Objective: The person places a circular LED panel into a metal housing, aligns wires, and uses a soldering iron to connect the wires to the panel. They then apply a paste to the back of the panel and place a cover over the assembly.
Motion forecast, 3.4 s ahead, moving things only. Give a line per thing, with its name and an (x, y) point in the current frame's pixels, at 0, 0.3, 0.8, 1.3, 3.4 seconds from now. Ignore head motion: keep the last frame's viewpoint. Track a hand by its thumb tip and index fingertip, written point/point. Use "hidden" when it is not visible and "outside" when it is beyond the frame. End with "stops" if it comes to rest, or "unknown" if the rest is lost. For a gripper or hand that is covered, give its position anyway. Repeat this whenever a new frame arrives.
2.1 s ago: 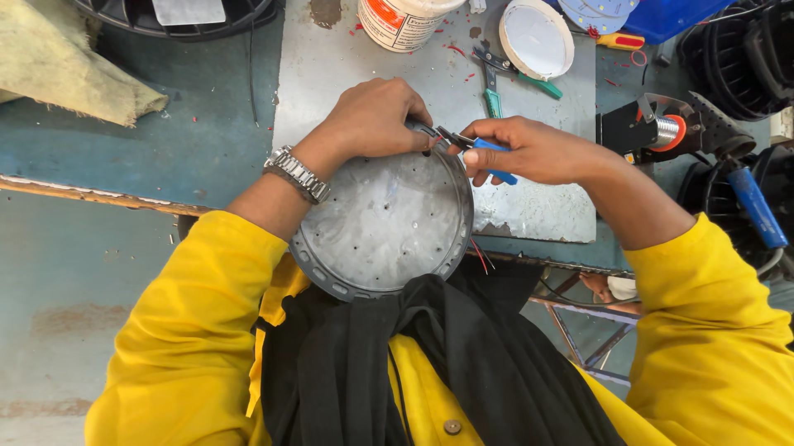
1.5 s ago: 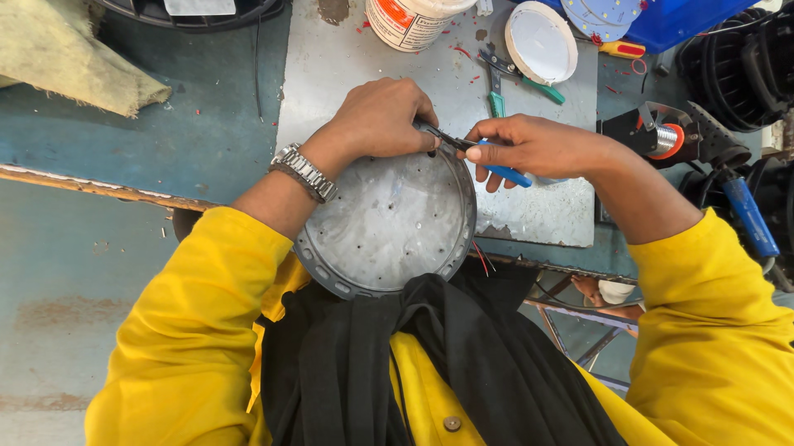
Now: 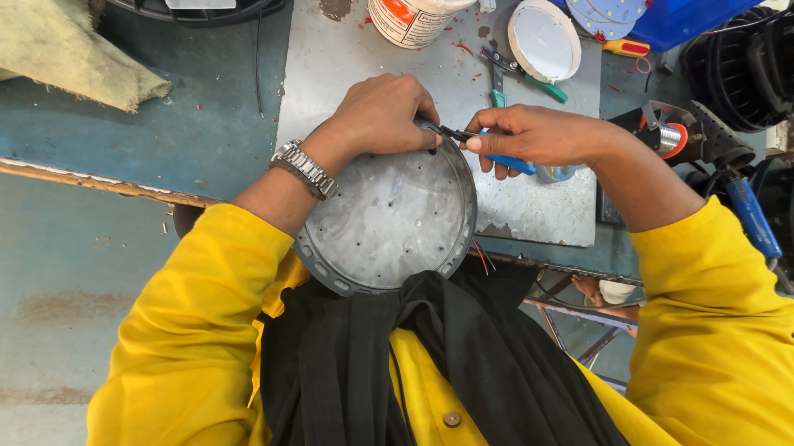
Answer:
round gray metal housing: (386, 209) (386, 210) (386, 211) (384, 211) (355, 171)
blue-handled wire cutters: (493, 152) (493, 153) (493, 153) (487, 137) (481, 182)
left hand: (432, 144)/(429, 124) (432, 145)/(427, 124) (432, 146)/(427, 125) (433, 145)/(427, 127) (271, 125)/(249, 160)
right hand: (469, 146)/(469, 153) (469, 145)/(469, 153) (468, 146)/(467, 154) (479, 106)/(469, 123) (500, 169)/(474, 154)

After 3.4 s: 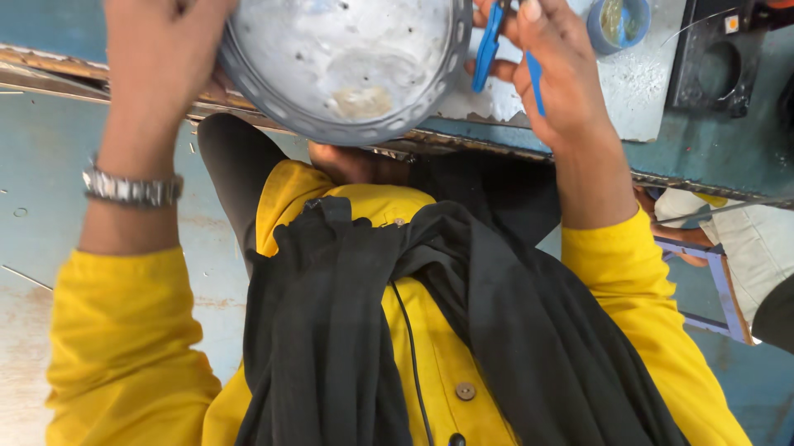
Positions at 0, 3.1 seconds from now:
blue-handled wire cutters: (506, 37) outside
left hand: outside/(210, 23) (229, 90)/(203, 67)
right hand: (534, 11)/outside (584, 4)/outside

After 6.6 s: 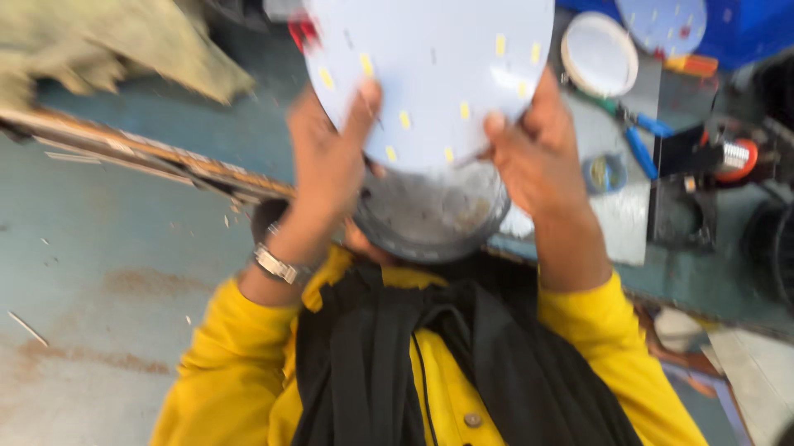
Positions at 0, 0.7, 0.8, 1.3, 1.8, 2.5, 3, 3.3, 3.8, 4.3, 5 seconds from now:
round white LED panel: (428, 56) (482, 126) (481, 130) (499, 135) (600, 148) (577, 169) (524, 137) (487, 144) (465, 160) (469, 157) (462, 161)
left hand: (369, 88)/(372, 93) (403, 207)/(416, 157) (407, 205)/(421, 157) (423, 202)/(434, 159) (304, 186)/(302, 173) (360, 216)/(349, 184) (379, 243)/(351, 194) (396, 241)/(369, 188) (408, 249)/(375, 184) (411, 248)/(378, 183) (407, 245)/(368, 186)
right hand: (491, 119)/(503, 54) (525, 186)/(524, 141) (527, 190)/(527, 143) (535, 201)/(536, 152) (620, 188)/(631, 144) (608, 194)/(614, 154) (579, 165)/(567, 129) (542, 162)/(530, 131) (524, 166)/(513, 131) (528, 161)/(515, 128) (517, 162)/(508, 126)

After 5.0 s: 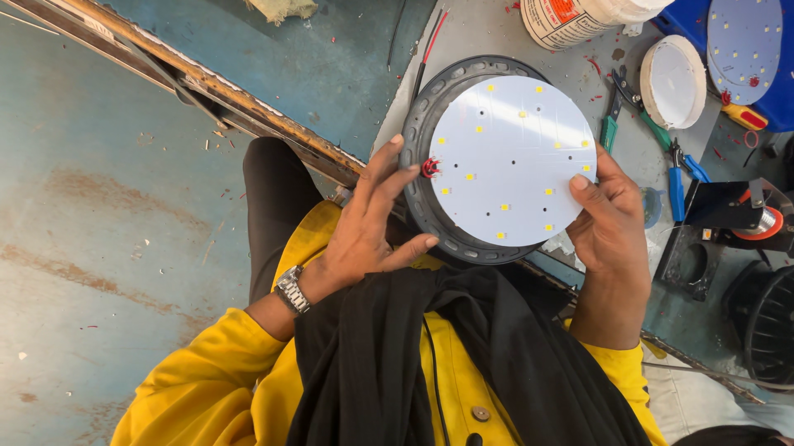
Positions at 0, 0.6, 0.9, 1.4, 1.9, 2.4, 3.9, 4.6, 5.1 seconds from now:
round gray metal housing: (489, 160) (489, 160) (489, 160) (489, 160) (489, 160) (492, 165) (480, 171) (472, 169) (475, 165)
round white LED panel: (512, 161) (486, 162) (490, 165) (489, 156) (489, 160) (488, 161) (464, 153) (461, 155) (459, 159)
left hand: (436, 238)/(412, 165) (404, 183)/(409, 153) (410, 181)/(413, 159) (394, 169)/(390, 166) (411, 203)/(413, 188) (408, 170)/(410, 155) (387, 155)/(380, 162) (382, 156)/(373, 162) (373, 169)/(354, 124)
right hand: (574, 180)/(569, 137) (534, 183)/(565, 147) (500, 234)/(511, 200) (423, 224)/(414, 174) (429, 197)/(413, 161) (440, 189)/(423, 152) (433, 178)/(407, 163) (563, 184)/(568, 174) (605, 232)/(684, 209)

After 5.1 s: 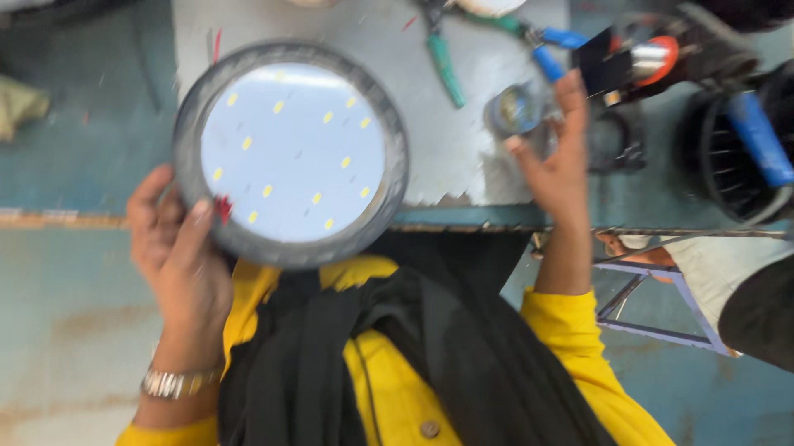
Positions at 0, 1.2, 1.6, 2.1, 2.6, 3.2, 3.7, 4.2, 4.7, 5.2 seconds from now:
round gray metal housing: (292, 155) (315, 138) (313, 137) (313, 136) (313, 136) (313, 136) (316, 136) (316, 136) stops
round white LED panel: (293, 152) (311, 137) stops
small blue tub of flux paste: (515, 111) (261, 150) (247, 156) (251, 167) (233, 174) (217, 175) (206, 183) (283, 154) (474, 103) (488, 108)
left hand: (211, 205)/(168, 172) (260, 181)/(213, 136) (262, 180)/(212, 135) (263, 180)/(213, 135) (264, 180)/(212, 137) (261, 180)/(213, 137) (262, 180)/(213, 138) (259, 180)/(211, 137) (256, 181)/(209, 136) (246, 180)/(202, 141)
right hand: (512, 143)/(572, 81) (292, 177)/(231, 76) (287, 180)/(218, 88) (301, 185)/(228, 117) (297, 189)/(212, 124) (295, 190)/(198, 126) (292, 196)/(195, 131) (337, 179)/(297, 98) (470, 135)/(548, 74) (483, 142)/(549, 85)

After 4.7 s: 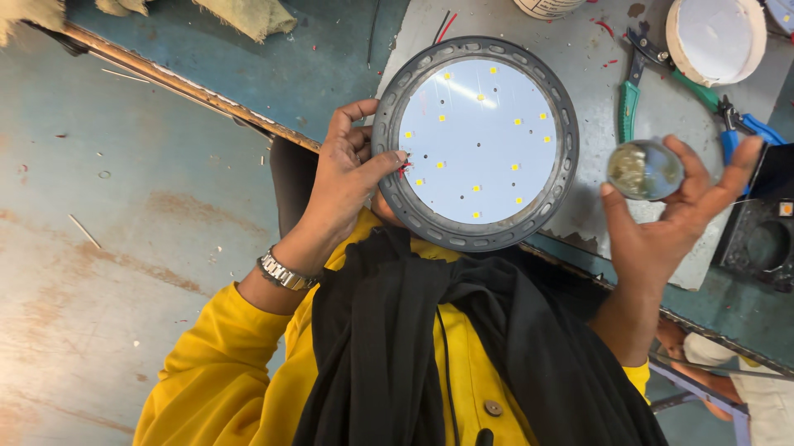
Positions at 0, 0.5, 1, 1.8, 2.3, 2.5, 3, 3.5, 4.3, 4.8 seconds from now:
left hand: (402, 157)/(379, 103) (392, 153)/(370, 105) (386, 151)/(367, 105) (385, 149)/(360, 100) (386, 149)/(360, 103) (385, 150)/(361, 104) (385, 148)/(364, 96) (389, 152)/(387, 138) (386, 152)/(387, 142) (392, 171)/(387, 148)
right hand: (604, 193)/(730, 170) (607, 204)/(714, 179) (600, 196)/(712, 179) (468, 214)/(475, 174) (429, 220)/(412, 123) (427, 220)/(416, 123) (423, 219)/(418, 120) (420, 217)/(415, 119) stops

